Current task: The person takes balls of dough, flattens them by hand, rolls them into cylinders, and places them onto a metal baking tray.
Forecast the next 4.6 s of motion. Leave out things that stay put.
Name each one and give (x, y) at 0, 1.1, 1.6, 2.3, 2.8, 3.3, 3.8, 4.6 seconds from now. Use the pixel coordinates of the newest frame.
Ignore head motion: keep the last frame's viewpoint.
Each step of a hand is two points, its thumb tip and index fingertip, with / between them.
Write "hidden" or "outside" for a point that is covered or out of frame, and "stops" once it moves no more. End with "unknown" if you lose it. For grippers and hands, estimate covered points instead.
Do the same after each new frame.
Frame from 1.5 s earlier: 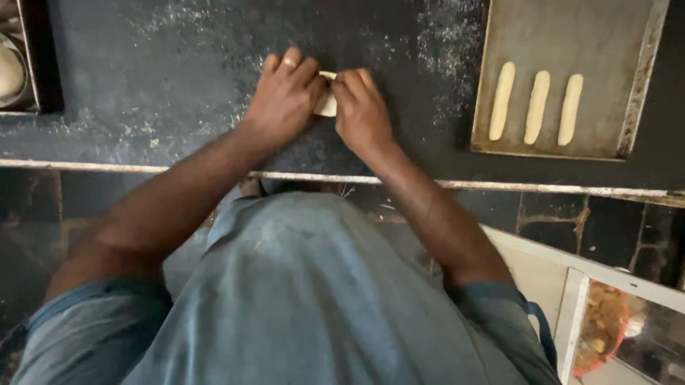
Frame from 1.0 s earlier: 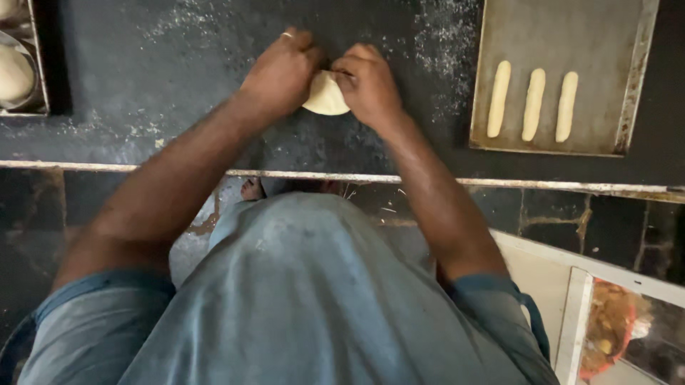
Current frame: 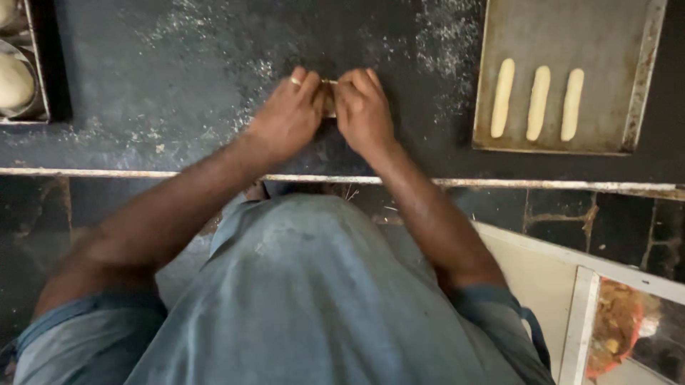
pale dough piece: (330, 94) (330, 103) (333, 107) (334, 103) (334, 106) (342, 119) (345, 107) (349, 88)
left hand: (319, 110)/(323, 87) (333, 149)/(327, 111) (331, 162)/(328, 119) (328, 157)/(328, 114) (324, 156)/(329, 121) (336, 138)/(335, 111) (362, 75)/(341, 30) (357, 118)/(352, 61)
right hand: (340, 94)/(335, 86) (350, 125)/(339, 109) (343, 141)/(337, 117) (344, 137)/(340, 109) (342, 148)/(339, 118) (357, 137)/(349, 114) (339, 64)/(356, 26) (346, 88)/(359, 49)

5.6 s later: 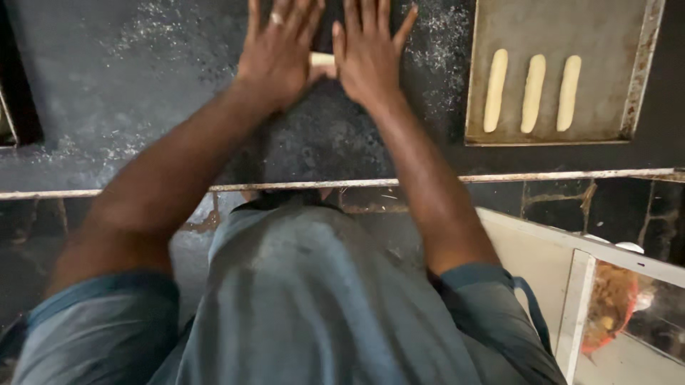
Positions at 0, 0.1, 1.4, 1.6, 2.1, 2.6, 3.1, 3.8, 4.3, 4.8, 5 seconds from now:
pale dough piece: (322, 60) (324, 80) (315, 50) (332, 108) (333, 93) (330, 73) (326, 100) (325, 52) (330, 112) (330, 112) (328, 106)
left hand: (340, 72)/(316, 7) (338, 110)/(324, 38) (334, 70)/(305, 8) (334, 164)/(317, 96) (338, 157)/(322, 81) (339, 128)/(324, 49) (325, 169)/(311, 105) (355, 78)/(320, 7) (308, 172)/(294, 114) (289, 150)/(270, 98) (321, 164)/(305, 100)
right hand: (339, 33)/outside (335, 63)/(346, 20) (312, 53)/(325, 8) (316, 139)/(328, 93) (322, 113)/(331, 69) (326, 72)/(330, 30) (327, 139)/(336, 97) (329, 44)/(338, 6) (373, 135)/(383, 98) (387, 136)/(401, 100) (326, 145)/(338, 101)

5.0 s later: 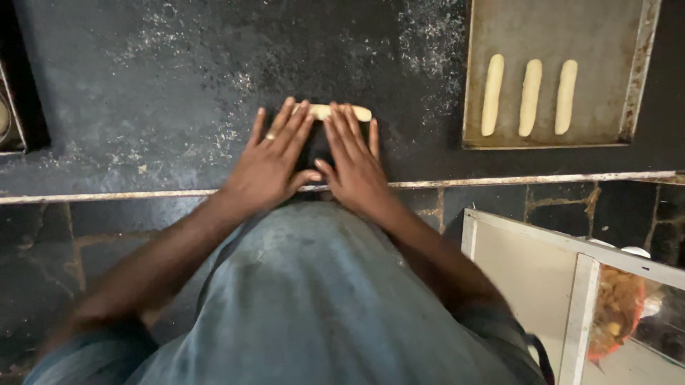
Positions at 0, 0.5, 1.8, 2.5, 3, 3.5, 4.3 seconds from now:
pale dough piece: (325, 111) (332, 104) (334, 112) (331, 93) (332, 114) (321, 113) (416, 125)
left hand: (319, 167)/(303, 105) (336, 163)/(317, 93) (311, 175)/(305, 120) (343, 137)/(326, 72) (321, 173)/(311, 113) (284, 128)/(286, 91) (413, 99)/(407, 98)
right hand: (324, 149)/(335, 106) (319, 136)/(329, 92) (380, 142)/(384, 106) (328, 110)/(339, 70) (360, 152)/(366, 119) (357, 134)/(366, 104) (439, 146)/(433, 137)

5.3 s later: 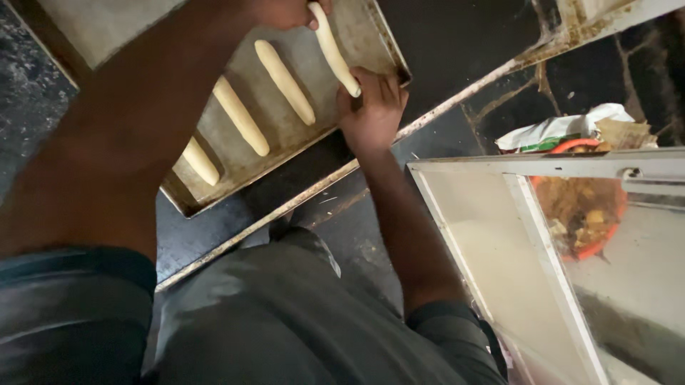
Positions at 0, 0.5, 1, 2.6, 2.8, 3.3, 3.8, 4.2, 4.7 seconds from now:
pale dough piece: (333, 50) (332, 54) (332, 54) (353, 50) stops
right hand: (345, 87)/(352, 73) (344, 86)/(352, 77) (350, 98)/(360, 75) (406, 31)/(405, 23) (358, 22)/(366, 5) (340, 25)/outside (193, 131)/(190, 122) outside outside

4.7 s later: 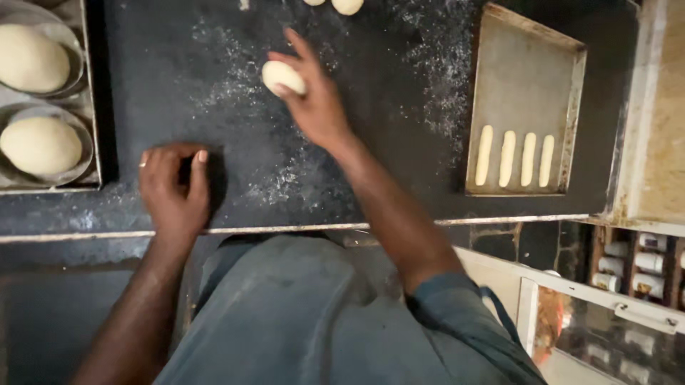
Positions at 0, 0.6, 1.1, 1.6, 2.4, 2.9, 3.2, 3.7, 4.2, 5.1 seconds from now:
pale dough piece: (283, 78) (360, 129) (358, 145) (367, 158) (367, 158) (367, 158) (367, 158) (367, 158) (364, 167) (354, 193)
left hand: (201, 150)/(198, 154) (237, 156)/(229, 160) (241, 153)/(235, 159) (243, 155)/(235, 163) (241, 155)/(235, 162) (239, 155)/(233, 160) (238, 155)/(233, 161) (240, 156)/(232, 162) (297, 170)/(294, 152) (342, 197)/(345, 185)
right hand: (284, 86)/(294, 45) (360, 143)/(364, 111) (324, 184)/(351, 134) (368, 95)/(388, 64) unknown

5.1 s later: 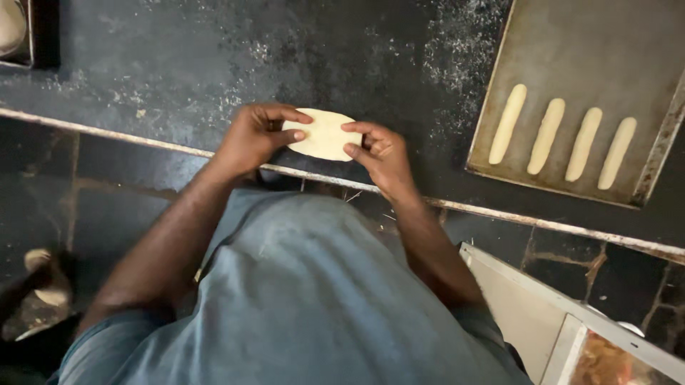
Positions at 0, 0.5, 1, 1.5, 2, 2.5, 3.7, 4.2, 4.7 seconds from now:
pale dough piece: (322, 135) (312, 79) (322, 70) (327, 80) (322, 67) (322, 76) stops
left hand: (305, 134)/(311, 121) (285, 79)/(294, 52) (321, 112)/(323, 55) (318, 114)/(318, 61) (316, 130)/(321, 75) (317, 121)/(324, 67) (313, 139)/(318, 83) (322, 48)/(326, 43) (303, 76)/(314, 61)
right hand: (346, 147)/(345, 127) (361, 82)/(361, 63) (316, 112)/(336, 53) (319, 116)/(339, 64) (300, 135)/(329, 80) (298, 126)/(329, 74) (298, 139)/(330, 81) (338, 52)/(336, 50) (343, 82)/(330, 63)

